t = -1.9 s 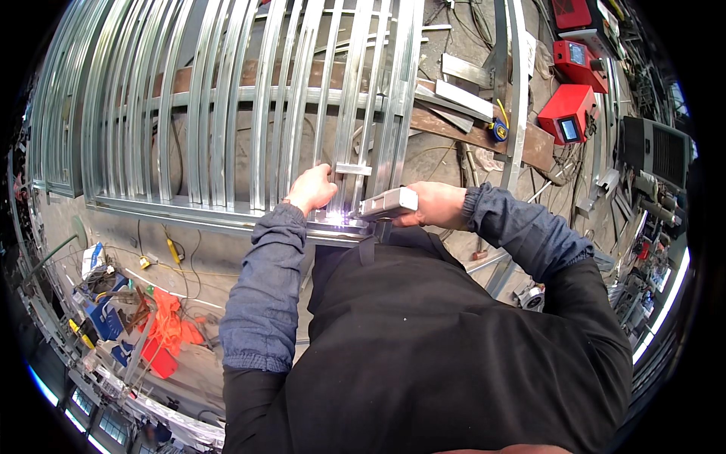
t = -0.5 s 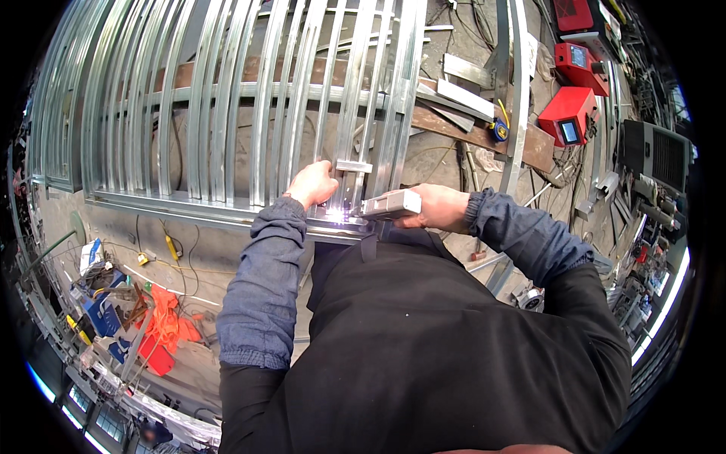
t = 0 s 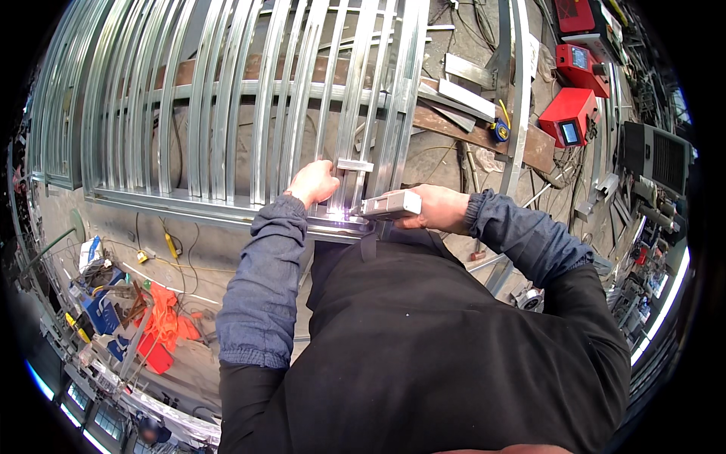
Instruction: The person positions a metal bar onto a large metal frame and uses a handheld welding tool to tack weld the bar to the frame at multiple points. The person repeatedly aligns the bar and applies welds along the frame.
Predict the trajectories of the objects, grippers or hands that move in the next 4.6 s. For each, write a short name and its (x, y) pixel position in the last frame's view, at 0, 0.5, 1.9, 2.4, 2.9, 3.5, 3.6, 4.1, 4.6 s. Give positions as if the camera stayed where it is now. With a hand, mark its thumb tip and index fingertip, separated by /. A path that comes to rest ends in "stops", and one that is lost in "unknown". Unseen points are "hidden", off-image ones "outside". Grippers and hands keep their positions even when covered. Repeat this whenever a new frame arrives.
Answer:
grey handheld welding gun: (392, 205) (393, 196) (382, 197) (381, 200) (441, 195) (469, 205) stops
short metal spacer block: (355, 166) (355, 166) (355, 166) (355, 166) (355, 166) (360, 164) (362, 164) (364, 150) (323, 147)
left hand: (330, 179)/(327, 174) (332, 177)/(326, 177) (332, 179)/(327, 176) (318, 181)/(316, 167) (326, 181)/(326, 161) (350, 168)/(361, 158) (349, 168)/(361, 158) (346, 164)/(361, 148) (314, 158)/(326, 145)
right hand: (400, 227)/(387, 206) (399, 220)/(390, 204) (388, 220)/(377, 204) (388, 223)/(378, 206) (437, 221)/(428, 192) (459, 225)/(462, 199) (458, 226)/(459, 205) (457, 226)/(457, 213) (455, 227)/(459, 205)

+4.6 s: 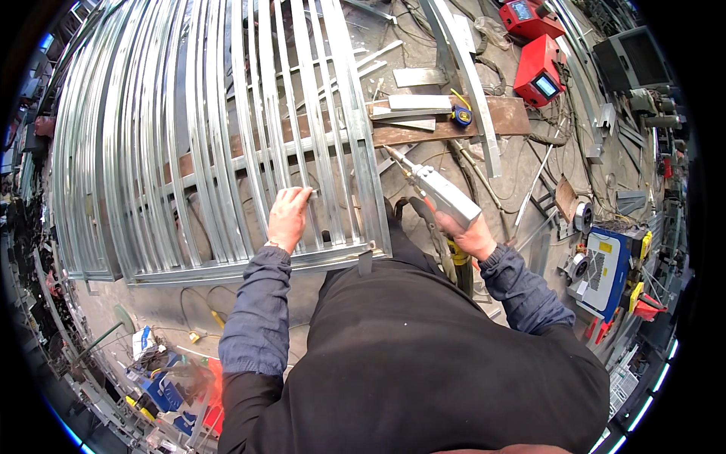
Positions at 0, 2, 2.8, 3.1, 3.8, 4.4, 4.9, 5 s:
grey handheld welding gun: (446, 196) (360, 221) (354, 213) (353, 214) (353, 215) (363, 216) (399, 206) (400, 208)
short metal spacer block: (310, 192) (327, 207) (326, 207) (327, 207) (326, 207) (325, 207) (319, 208) (319, 208)
left hand: (305, 204)/(311, 190) (317, 203)/(320, 206) (318, 207)/(318, 207) (317, 208)/(316, 209) (317, 208)/(317, 211) (316, 209)/(316, 210) (294, 226)/(288, 211) (276, 243)/(270, 228)
right hand: (438, 217)/(437, 197) (369, 241)/(363, 227) (362, 228)/(358, 221) (363, 228)/(359, 220) (363, 230)/(348, 222) (374, 233)/(362, 221) (404, 228)/(390, 205) (403, 230)/(391, 202)

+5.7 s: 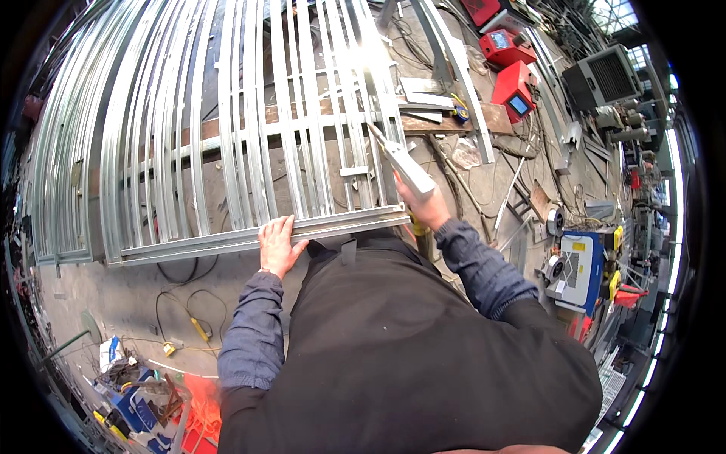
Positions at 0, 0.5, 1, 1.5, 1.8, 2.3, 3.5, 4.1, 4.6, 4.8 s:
grey handheld welding gun: (410, 171) (390, 143) (390, 146) (390, 150) stops
short metal spacer block: (354, 171) (354, 171) (354, 171) (351, 173) (358, 169) (335, 160) (340, 174) stops
left hand: (305, 242)/(291, 216) (290, 245)/(285, 218) (328, 194)/(327, 173) (338, 183)/(338, 176) (341, 178)/(344, 173) (320, 173)/(323, 161) (321, 203)/(305, 185) (326, 209)/(312, 193) (327, 216)/(314, 199) (331, 218)/(317, 199)
right hand: (398, 188)/(402, 170) (379, 153)/(389, 138) (381, 157)/(391, 140) (384, 160)/(391, 145) (387, 160)/(389, 151) (388, 159)/(389, 152) (387, 160)/(387, 153) (386, 163)/(388, 157) stops

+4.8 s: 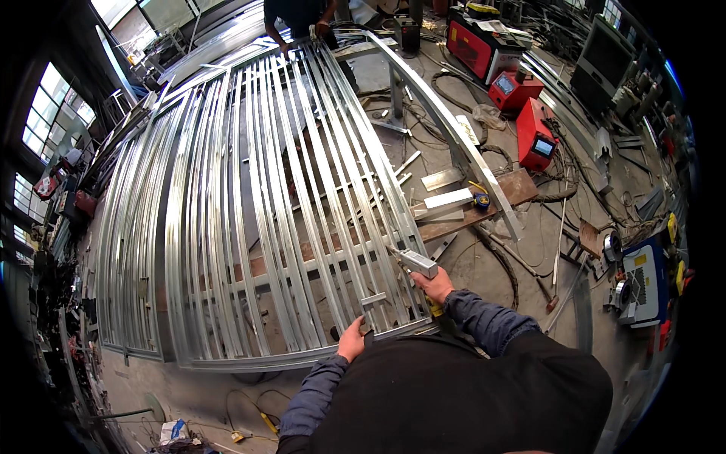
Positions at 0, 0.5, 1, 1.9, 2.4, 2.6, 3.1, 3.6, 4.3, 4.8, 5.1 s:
grey handheld welding gun: (420, 264) (418, 264) (417, 262) (415, 303) (398, 297) (395, 295) (391, 295) (391, 294) (401, 277) (374, 228) (376, 226)
left hand: (374, 332)/(361, 316) (374, 334)/(362, 318) (369, 331)/(360, 314) (362, 336)/(361, 316) (362, 339)/(362, 317) (362, 340)/(363, 317) (362, 341)/(362, 317) (362, 341)/(362, 316) (341, 338)/(336, 320) (348, 335)/(334, 317) (356, 335)/(351, 318)
right hand: (413, 274)/(415, 272) (412, 275)/(414, 268) (412, 274)/(414, 266) (423, 316)/(423, 304) (409, 309)/(409, 303) (407, 307)/(409, 303) (403, 304)/(408, 302) (403, 303)/(409, 302) (408, 292)/(401, 282) (370, 237)/(375, 243) (372, 230)/(376, 235)

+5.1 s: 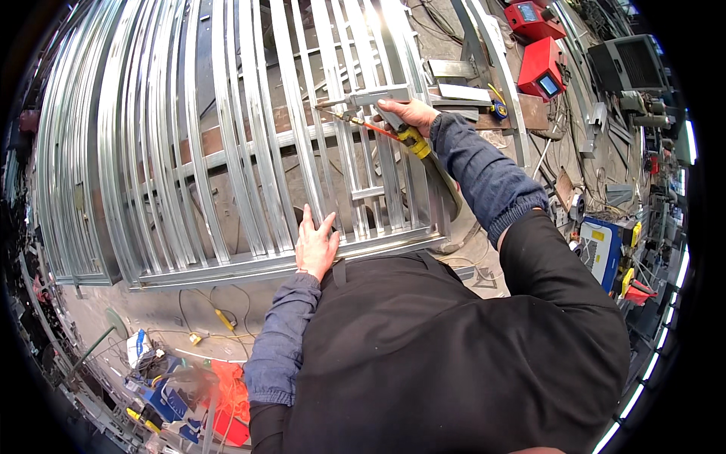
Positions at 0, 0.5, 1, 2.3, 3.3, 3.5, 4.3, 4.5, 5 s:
short metal spacer block: (368, 193) (368, 193) (363, 195) (339, 196) stops
right hand: (378, 104)/(377, 110) (395, 151)/(399, 126) (378, 200)/(368, 189) (353, 200)/(342, 190) (400, 142)/(412, 120) (399, 142)/(411, 120) stops

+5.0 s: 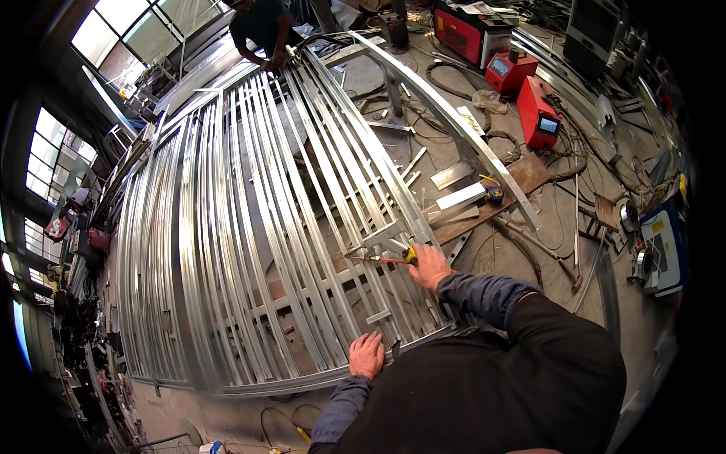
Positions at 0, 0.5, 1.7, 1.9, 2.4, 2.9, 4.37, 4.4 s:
grey handheld welding gun: (386, 236) (385, 237) (395, 258) (401, 284) (400, 311) stops
right hand: (412, 267)/(416, 244) (412, 267)/(416, 243) (400, 271)/(398, 266) (410, 294)/(410, 288) (413, 319)/(415, 314) stops

